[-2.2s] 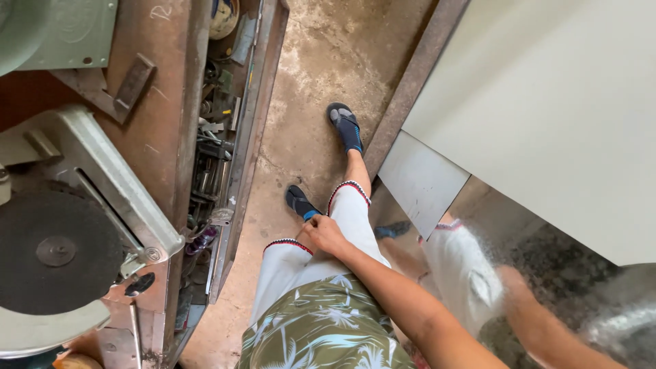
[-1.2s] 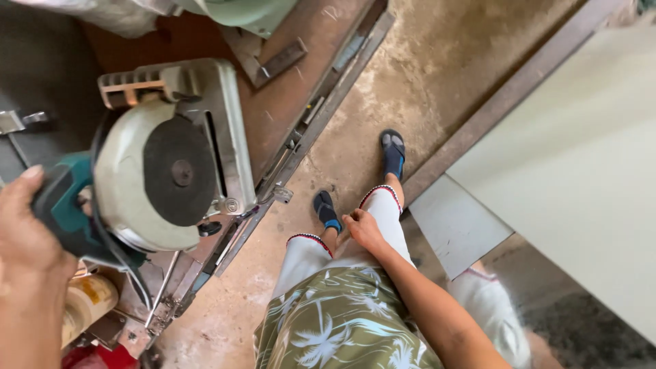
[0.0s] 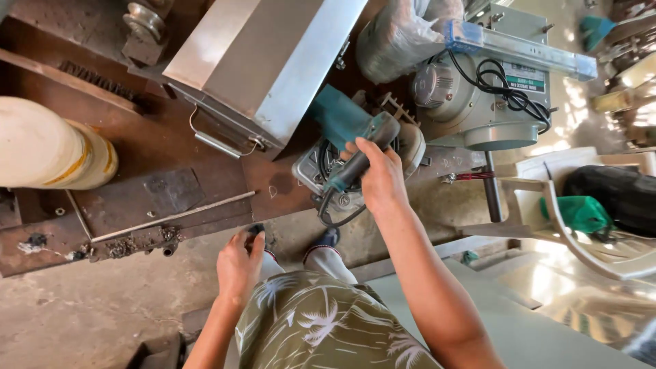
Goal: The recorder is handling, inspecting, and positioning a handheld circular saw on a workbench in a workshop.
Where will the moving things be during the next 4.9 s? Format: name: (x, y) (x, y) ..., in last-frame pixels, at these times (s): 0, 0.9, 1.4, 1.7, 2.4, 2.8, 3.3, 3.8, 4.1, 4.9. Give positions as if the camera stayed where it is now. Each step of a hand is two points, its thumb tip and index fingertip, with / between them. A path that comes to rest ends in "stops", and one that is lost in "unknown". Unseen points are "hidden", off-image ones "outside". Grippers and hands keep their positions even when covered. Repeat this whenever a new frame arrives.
teal circular cut-off saw: (359, 149) (361, 157) (365, 154) (376, 158) (381, 168) stops
black saw power cord: (338, 222) (338, 222) (388, 248) (385, 251) (414, 211) (424, 205) (419, 222) (409, 216) (412, 218) (406, 218)
left hand: (263, 233)/(254, 238) (341, 204)/(336, 191) (335, 184)/(334, 182) (333, 181)/(336, 182) (324, 176)/(326, 169) (330, 181)/(332, 183) (312, 184)/(316, 194) (316, 210)/(312, 212) (358, 214)/(360, 211) (285, 250)/(277, 249)
right hand: (363, 139)/(368, 140) (375, 163)/(374, 157) (407, 176)/(423, 153) (416, 179)/(428, 151) (390, 122)/(399, 112) (458, 172)/(460, 164) (433, 224)/(436, 220) (412, 212)/(415, 203) (419, 203)/(435, 188) (409, 213)/(417, 203)

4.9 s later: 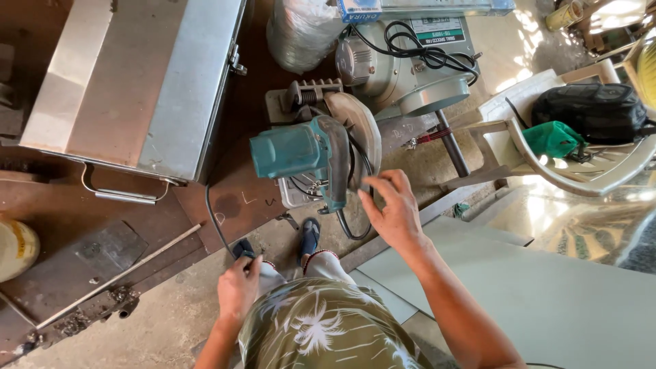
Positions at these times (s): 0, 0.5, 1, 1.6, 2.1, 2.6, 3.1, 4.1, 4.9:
teal circular cut-off saw: (316, 149) (316, 149) (316, 149) (316, 149) (316, 149) (316, 149) (316, 149) (316, 149) (342, 162)
black saw power cord: (364, 195) (297, 146) (253, 187) (366, 56) (490, 276) (449, 338) (399, 278) (385, 256) (331, 243)
left hand: (263, 260)/(256, 261) (311, 263)/(325, 242) (254, 275)/(266, 256) (214, 185)/(213, 148) (501, 233)/(556, 209) (267, 203)/(259, 197) (231, 169)/(229, 160) (326, 194)/(319, 187) (308, 205)/(305, 198)
right hand: (360, 193)/(364, 181) (376, 163)/(366, 162) (304, 103)/(313, 102) (480, 124)/(480, 120) (513, 255)/(512, 228) (618, 265)/(595, 289) (542, 254)/(530, 273) (407, 272)/(408, 279) (350, 234)/(348, 223)

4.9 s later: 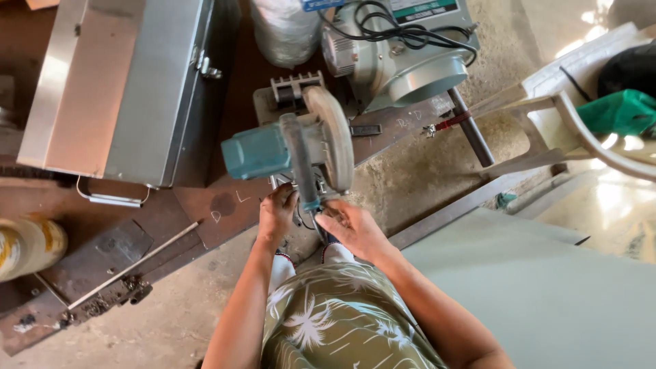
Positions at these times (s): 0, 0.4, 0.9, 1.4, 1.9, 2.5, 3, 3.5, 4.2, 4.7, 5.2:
teal circular cut-off saw: (295, 146) (256, 147) (233, 167) (247, 167) (255, 164) (270, 158) (279, 155) (277, 156) (260, 132) (273, 116) (281, 117)
left hand: (294, 194)/(292, 187) (291, 205)/(289, 203) (304, 196)/(304, 195) (311, 194)/(305, 180) (316, 199)/(316, 189) (312, 199)/(310, 185) (315, 205)/(313, 194) (298, 212)/(301, 210) (302, 195)/(292, 191) (264, 183)/(260, 183) (301, 168)/(281, 137)
right hand: (321, 222)/(324, 212) (304, 198)/(315, 194) (310, 195)/(321, 184) (313, 198)/(325, 187) (312, 199)/(324, 187) (318, 199)/(328, 188) (318, 197)/(329, 188) (313, 201)/(323, 188) (279, 160)/(314, 160) (278, 104)/(292, 126) (307, 210)/(309, 213)

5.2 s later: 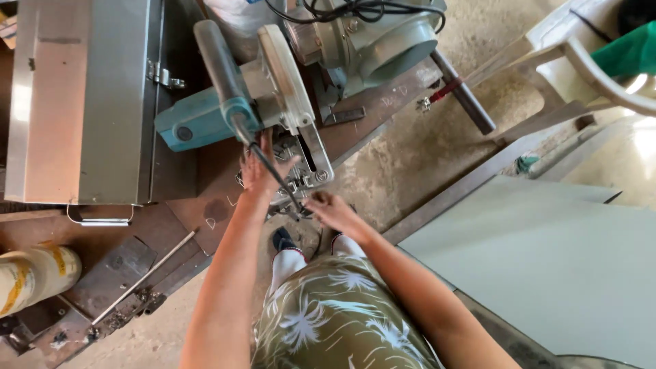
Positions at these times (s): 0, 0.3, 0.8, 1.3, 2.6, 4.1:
teal circular cut-off saw: (256, 108) (256, 108) (256, 108) (256, 108) (256, 108) (254, 124)
left hand: (294, 160)/(269, 132) (292, 195)/(282, 176) (317, 193)/(311, 182) (316, 190)/(311, 181) (283, 159)/(267, 148) (245, 54)/(207, 34)
right hand: (307, 202)/(311, 205) (319, 210)/(313, 213) (313, 200)/(307, 201) (324, 191)/(311, 202) (325, 205)/(317, 217) (318, 148)/(306, 165)

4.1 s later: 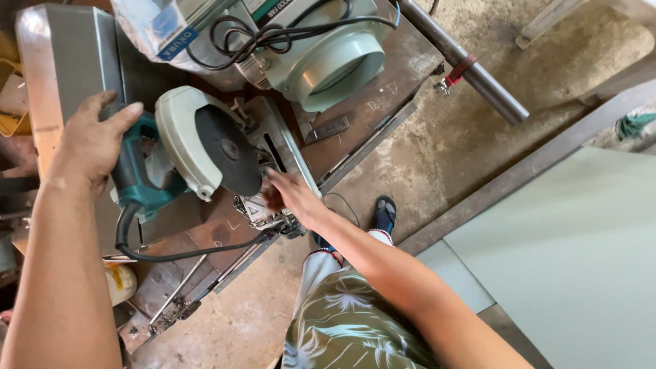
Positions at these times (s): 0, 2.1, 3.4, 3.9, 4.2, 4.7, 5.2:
teal circular cut-off saw: (195, 159) (195, 124) hidden hidden hidden (190, 128) (181, 133)
left hand: (137, 107)/(110, 93) (189, 62)/(165, 41) unknown
right hand: (272, 169)/(264, 187) (263, 151)/(270, 149) (250, 152)/(260, 150) (257, 150)/(268, 153) (228, 152)/(242, 137) (264, 118)/(269, 126) (220, 98)/(232, 114)

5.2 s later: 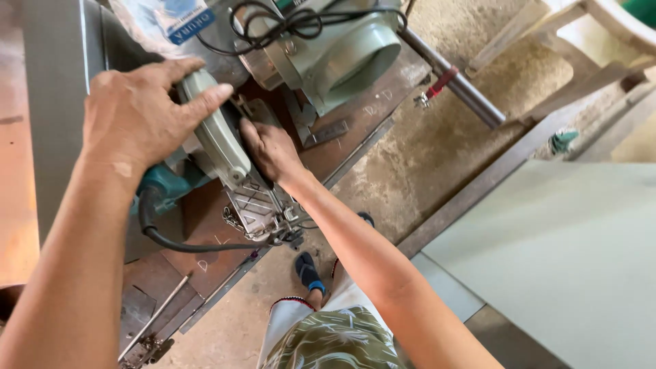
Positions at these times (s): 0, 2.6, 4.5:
teal circular cut-off saw: (213, 154) (241, 135) (234, 145)
black saw power cord: (200, 248) (200, 248) (196, 311)
left hand: (226, 96)/(191, 66) (237, 65)/(210, 62) (166, 61)/(163, 52)
right hand: (243, 120)/(244, 137) (313, 195)/(312, 188) (278, 297)/(264, 303)

